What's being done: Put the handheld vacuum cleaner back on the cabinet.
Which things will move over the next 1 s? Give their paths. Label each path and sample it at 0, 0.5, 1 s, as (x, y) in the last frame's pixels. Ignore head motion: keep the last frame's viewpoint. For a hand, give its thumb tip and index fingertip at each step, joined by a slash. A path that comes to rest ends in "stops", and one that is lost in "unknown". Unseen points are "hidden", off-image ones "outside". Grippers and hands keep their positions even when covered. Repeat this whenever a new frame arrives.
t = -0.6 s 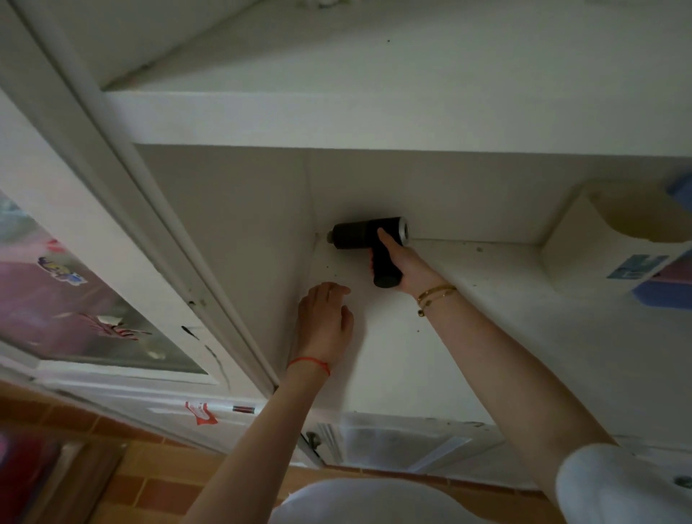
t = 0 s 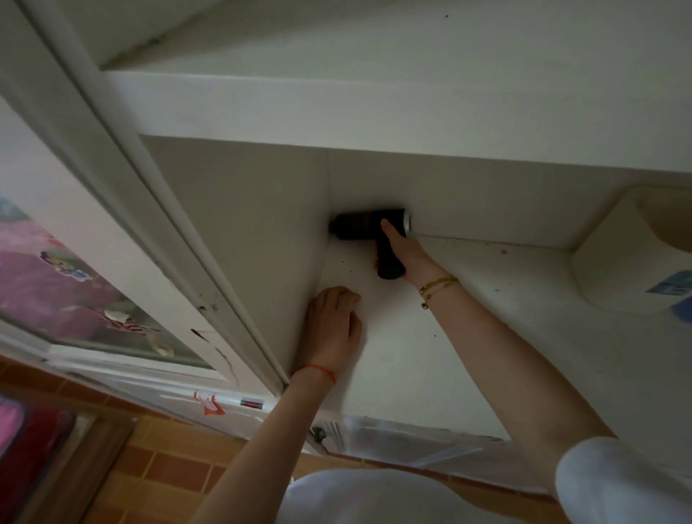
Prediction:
right hand: (379, 218)/(383, 239) (384, 229)/(399, 256) (381, 245)/(405, 265)

